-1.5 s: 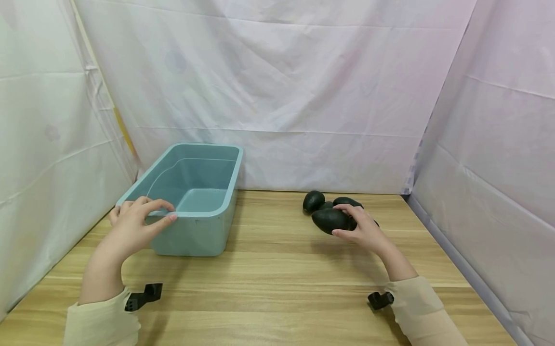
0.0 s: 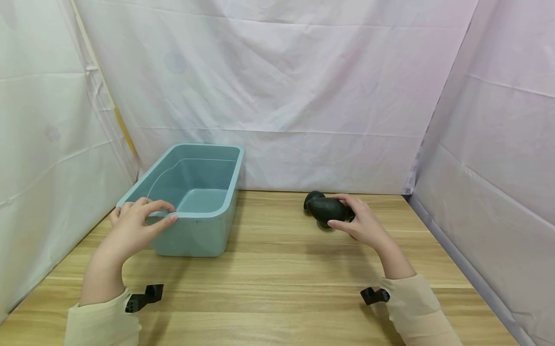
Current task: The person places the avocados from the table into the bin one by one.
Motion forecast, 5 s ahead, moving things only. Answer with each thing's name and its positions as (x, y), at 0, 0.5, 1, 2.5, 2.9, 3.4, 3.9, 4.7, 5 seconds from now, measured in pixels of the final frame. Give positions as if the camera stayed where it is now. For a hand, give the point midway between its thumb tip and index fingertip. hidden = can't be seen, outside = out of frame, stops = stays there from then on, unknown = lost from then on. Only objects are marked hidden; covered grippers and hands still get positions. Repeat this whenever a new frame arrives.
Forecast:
dark green avocado: (327, 210) (320, 205) (310, 203) (276, 194) (270, 191) (263, 191) (253, 189) (241, 187) (238, 185)
right hand: (331, 210) (324, 207) (314, 203) (279, 193) (273, 191) (265, 189) (255, 189) (244, 186) (240, 185)

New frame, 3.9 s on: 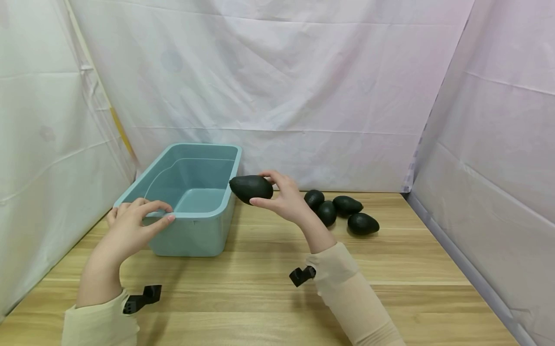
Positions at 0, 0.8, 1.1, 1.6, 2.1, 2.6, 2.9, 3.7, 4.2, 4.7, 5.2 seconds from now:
dark green avocado: (251, 188) (238, 185) (235, 183) (226, 179) (217, 180) (213, 182) (210, 181) (200, 189) (199, 189) (206, 205) (206, 205)
right hand: (253, 188) (242, 186) (238, 185) (228, 182) (221, 182) (216, 183) (213, 183) (203, 189) (201, 190) (202, 189) (205, 187)

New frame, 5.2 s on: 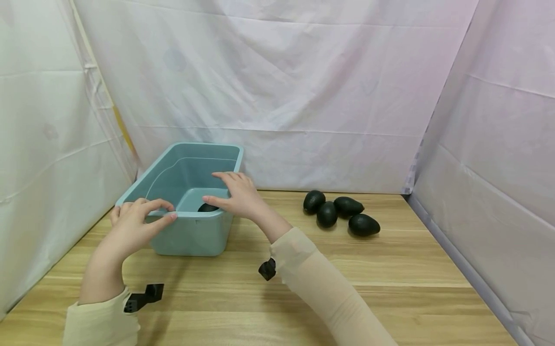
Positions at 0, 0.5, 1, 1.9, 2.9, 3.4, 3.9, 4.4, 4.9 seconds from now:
right hand: (207, 186) (213, 184) (221, 182) (240, 184) (271, 190) (293, 192) (311, 190) (322, 185) (335, 181)

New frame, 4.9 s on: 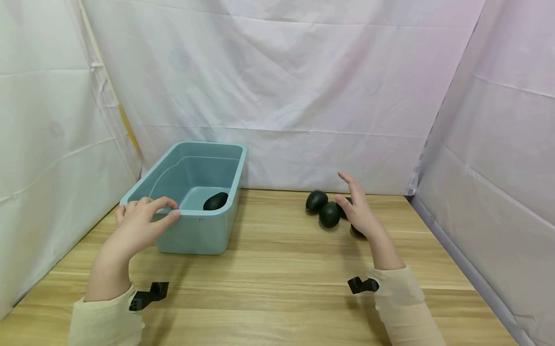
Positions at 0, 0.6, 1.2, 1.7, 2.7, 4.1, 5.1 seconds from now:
right hand: (338, 182) (350, 187) (367, 198) (376, 203) (383, 212) (379, 220) (370, 223)

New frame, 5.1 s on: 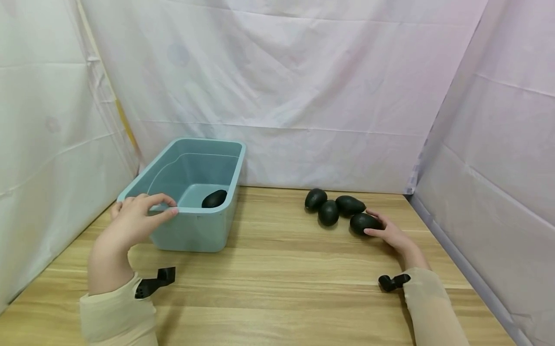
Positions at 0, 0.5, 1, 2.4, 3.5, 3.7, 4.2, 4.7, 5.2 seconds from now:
dark green avocado: (366, 225) (366, 225) (367, 225) (369, 223) (368, 217) (367, 216) (365, 212) (362, 209) (359, 207)
right hand: (369, 222) (367, 223) (368, 223) (371, 222) (369, 214) (368, 213) (366, 209) (362, 207) (359, 204)

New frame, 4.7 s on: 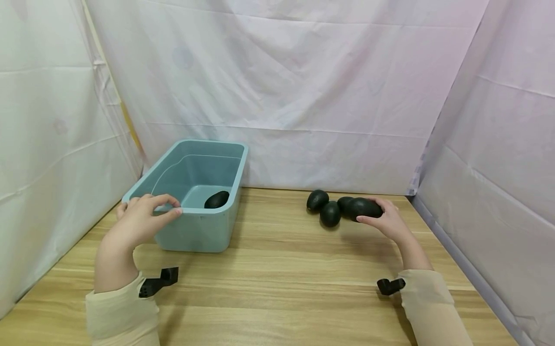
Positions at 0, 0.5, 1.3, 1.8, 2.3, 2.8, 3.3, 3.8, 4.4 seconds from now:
dark green avocado: (363, 210) (360, 207) (356, 202) (346, 199) (336, 199) (324, 193) (309, 189) (296, 186) (280, 181)
right hand: (364, 207) (361, 205) (355, 200) (343, 197) (334, 197) (322, 192) (306, 187) (293, 184) (277, 178)

